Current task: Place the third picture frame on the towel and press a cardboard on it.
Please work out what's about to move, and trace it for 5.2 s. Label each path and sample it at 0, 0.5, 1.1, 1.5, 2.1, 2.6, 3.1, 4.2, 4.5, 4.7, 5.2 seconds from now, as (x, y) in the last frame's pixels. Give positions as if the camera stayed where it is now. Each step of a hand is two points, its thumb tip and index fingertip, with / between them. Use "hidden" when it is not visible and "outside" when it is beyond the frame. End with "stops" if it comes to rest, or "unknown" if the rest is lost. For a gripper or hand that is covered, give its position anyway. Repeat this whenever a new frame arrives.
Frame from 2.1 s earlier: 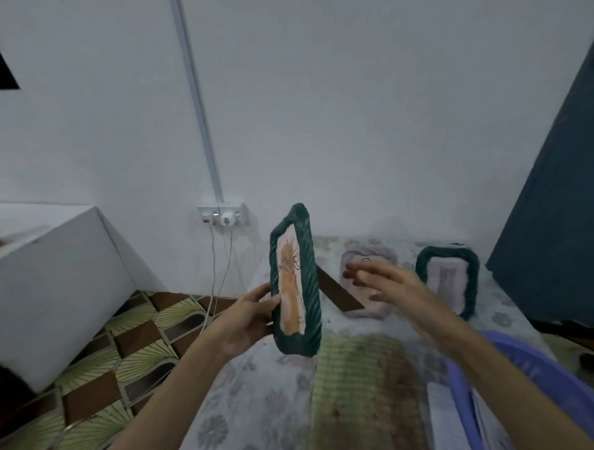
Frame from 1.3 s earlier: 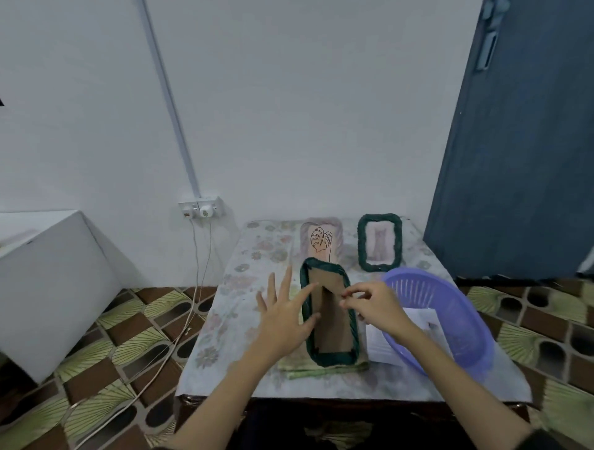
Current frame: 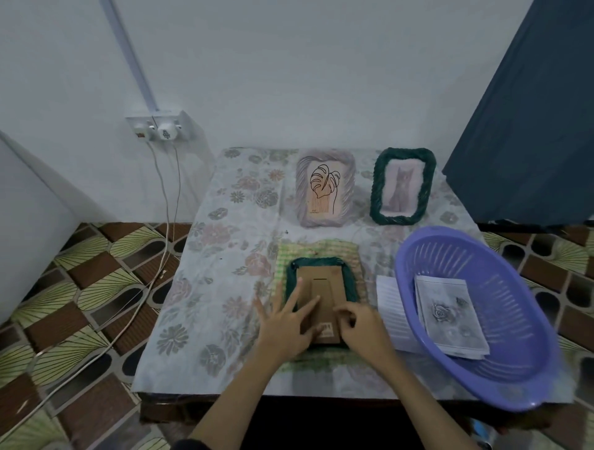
brown cardboard backing with stand: (322, 303) (323, 304) (322, 305) (321, 305) (323, 305) (322, 304) (318, 308) (329, 278) (334, 286) (338, 292) (346, 296)
orange leaf print with white back: hidden hidden hidden hidden hidden hidden hidden (302, 262) (294, 300) (294, 324) (299, 331)
left hand: (328, 324)/(320, 292) (328, 328)/(319, 292) (309, 341)/(303, 322) (308, 342)/(301, 335) (322, 330)/(314, 285) (324, 329)/(312, 283) (325, 332)/(299, 279) (300, 284)/(299, 273) (302, 289)/(301, 281) (308, 297)/(308, 293) (314, 303)/(311, 304)
right hand: (342, 319)/(332, 312) (341, 371)/(346, 349) (346, 344)/(324, 317) (347, 342)/(326, 320) (343, 292)/(340, 277) (330, 272)/(334, 255) (301, 278)/(301, 259) (357, 282)/(357, 276) (362, 289)/(367, 290) (367, 292)/(372, 293) (381, 288)/(373, 283)

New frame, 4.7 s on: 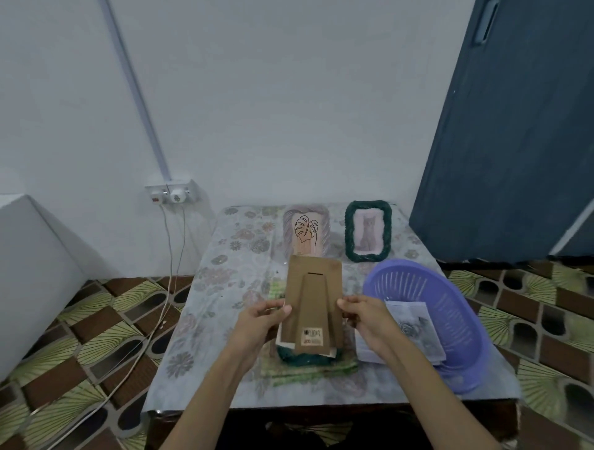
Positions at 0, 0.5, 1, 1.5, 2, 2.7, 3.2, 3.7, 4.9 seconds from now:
brown cardboard backing with stand: (313, 303) (317, 305) (306, 304) (302, 308) (311, 308) (311, 314) (303, 314) (261, 318) (227, 336)
orange leaf print with white back: (281, 334) (285, 339) (351, 299) (363, 331) (370, 328) (376, 324) (367, 332) stops
purple plastic basket: (426, 324) (426, 324) (426, 324) (426, 324) (426, 324) (426, 324) (444, 322) (426, 328) (426, 328)
left hand: (290, 308)/(290, 305) (294, 310)/(292, 311) (281, 310)/(281, 312) (282, 314)/(285, 313) (292, 312)/(294, 312) (292, 315)/(293, 315) (282, 317)/(283, 318) (238, 325)/(238, 325) (135, 349)/(129, 353)
right hand: (335, 304)/(338, 303) (344, 299)/(339, 297) (376, 294)/(368, 279) (383, 334)/(372, 325) (389, 318)/(377, 310) (372, 325)/(366, 315) (395, 308)/(411, 325) (280, 323)/(295, 341) (239, 345)/(242, 348)

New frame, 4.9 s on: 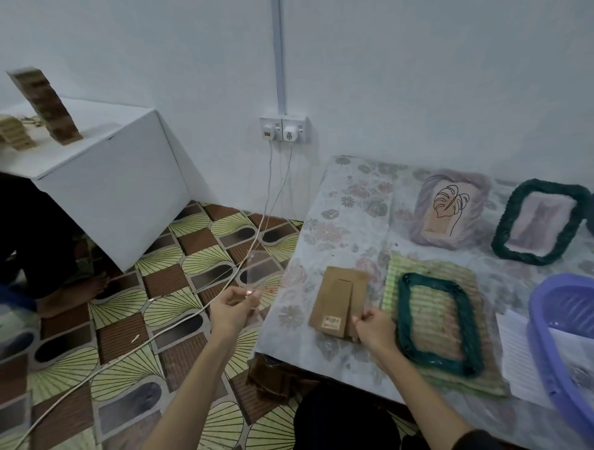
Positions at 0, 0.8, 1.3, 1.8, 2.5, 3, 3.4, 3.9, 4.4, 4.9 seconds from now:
clear plastic pane: (260, 274) (452, 313) (443, 321) (449, 324) (477, 330) (477, 330) hidden hidden hidden hidden
rose print with white back: (574, 371) (574, 371) (574, 371) (574, 371) (559, 370) (541, 332) (450, 299) (420, 316) stops
purple plastic basket: (571, 348) (571, 348) (571, 348) (571, 348) outside outside stops
left hand: (260, 293)/(254, 296) (401, 332)/(403, 320) (405, 345)/(416, 335) (412, 340)/(418, 336) (567, 382)/(536, 352) outside/(591, 342) (467, 310)/(469, 305) (417, 327)/(409, 314) (413, 342)/(405, 316) (410, 339)/(406, 321)
right hand: (353, 317)/(359, 323) (468, 354)/(468, 353) (453, 349)/(461, 349) (472, 338)/(474, 333) outside outside/(593, 372) (491, 335)/(505, 342) (458, 340)/(467, 348) (462, 346)/(458, 328) (463, 353)/(455, 328)

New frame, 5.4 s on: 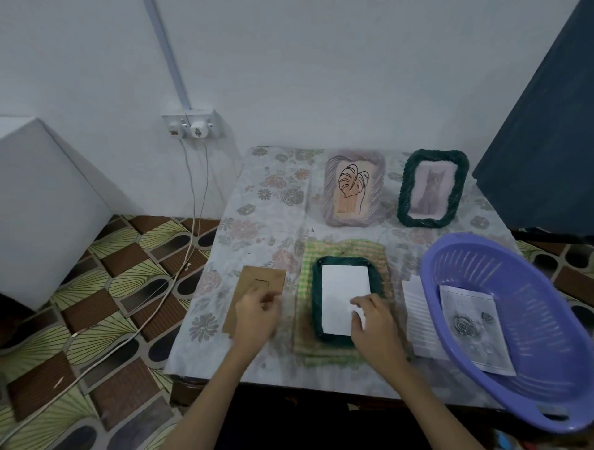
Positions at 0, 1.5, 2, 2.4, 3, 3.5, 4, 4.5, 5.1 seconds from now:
brown cardboard backing with stand: (254, 299) (345, 301) stops
left hand: (278, 294)/(278, 289) (322, 312)/(320, 296) (326, 313)/(321, 287) (342, 313)/(324, 301) (346, 315)/(325, 281) (344, 316)/(325, 284) (332, 330)/(324, 293) (337, 310)/(327, 286) (342, 314)/(335, 277)
right hand: (354, 308)/(350, 300) (368, 314)/(369, 304) (366, 314)/(368, 306) (372, 321)/(369, 314) (374, 366)/(371, 334) (354, 329)/(349, 312) (353, 321)/(347, 302) (351, 322)/(347, 309) (367, 269)/(365, 258)

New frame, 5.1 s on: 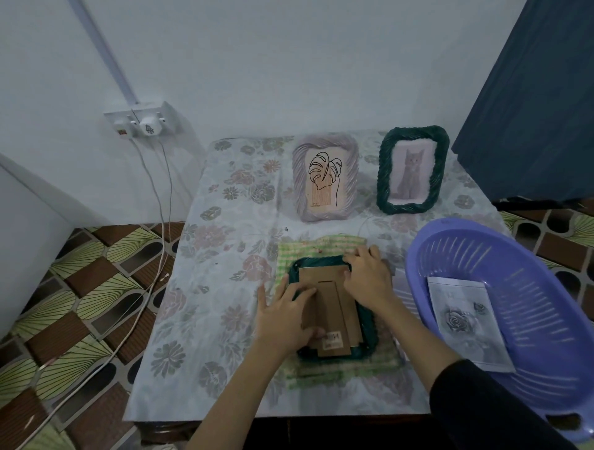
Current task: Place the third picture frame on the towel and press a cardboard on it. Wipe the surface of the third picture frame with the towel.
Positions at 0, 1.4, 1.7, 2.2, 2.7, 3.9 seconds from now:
green rope-edged picture frame: (331, 307) (331, 307) (331, 307) (330, 310) (275, 300) (170, 298)
brown cardboard backing with stand: (329, 309) (327, 310) (327, 310) (330, 310) (267, 301) hidden
green checked towel: (334, 311) (334, 311) (334, 311) (334, 311) (334, 311) (313, 327)
left hand: (324, 324)/(314, 282) (326, 327)/(297, 278) (326, 329)/(297, 279) (323, 324)/(309, 286) (240, 264)/(277, 272) (108, 282)/(175, 271)
right hand: (348, 269)/(346, 256) (310, 266)/(299, 256) (314, 268)/(302, 265) (368, 313)/(374, 323) (281, 291)/(272, 293) (304, 325)/(308, 319)

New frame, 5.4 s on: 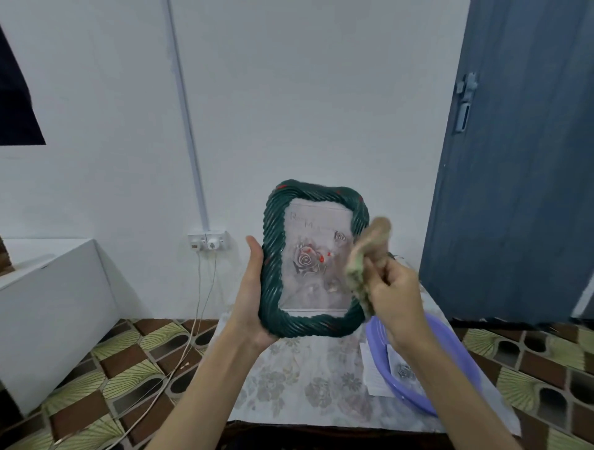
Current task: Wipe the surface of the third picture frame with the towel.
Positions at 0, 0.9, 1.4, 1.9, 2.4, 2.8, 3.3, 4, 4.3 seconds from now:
green rope-edged picture frame: (315, 259) (314, 265) (317, 272) (316, 275) (317, 271) (319, 289) (312, 280) (312, 275) (316, 283)
green checked towel: (366, 260) (371, 217) (388, 235) (384, 240) (366, 219) (369, 226) (338, 207) (372, 187) (357, 210)
clear plastic pane: (316, 257) (315, 263) (317, 269) (317, 272) (319, 271) (319, 287) (313, 279) (313, 274) (317, 281)
rose print with white back: (316, 257) (315, 263) (317, 269) (317, 272) (319, 271) (319, 287) (313, 279) (313, 274) (317, 281)
left hand: (255, 236)/(316, 237) (264, 229)/(314, 243) (264, 233)/(317, 249) (269, 229)/(311, 246) (276, 226)/(316, 248) (279, 233)/(316, 257) (271, 230)/(309, 252) (267, 225)/(311, 250) (274, 230)/(315, 251)
right hand: (359, 260)/(358, 274) (368, 219)/(367, 229) (387, 211)/(376, 224) (373, 210)/(374, 228) (359, 227)/(369, 231) (356, 223)/(365, 232) (340, 223)/(342, 224) (372, 181)/(359, 189) (348, 218)/(360, 224)

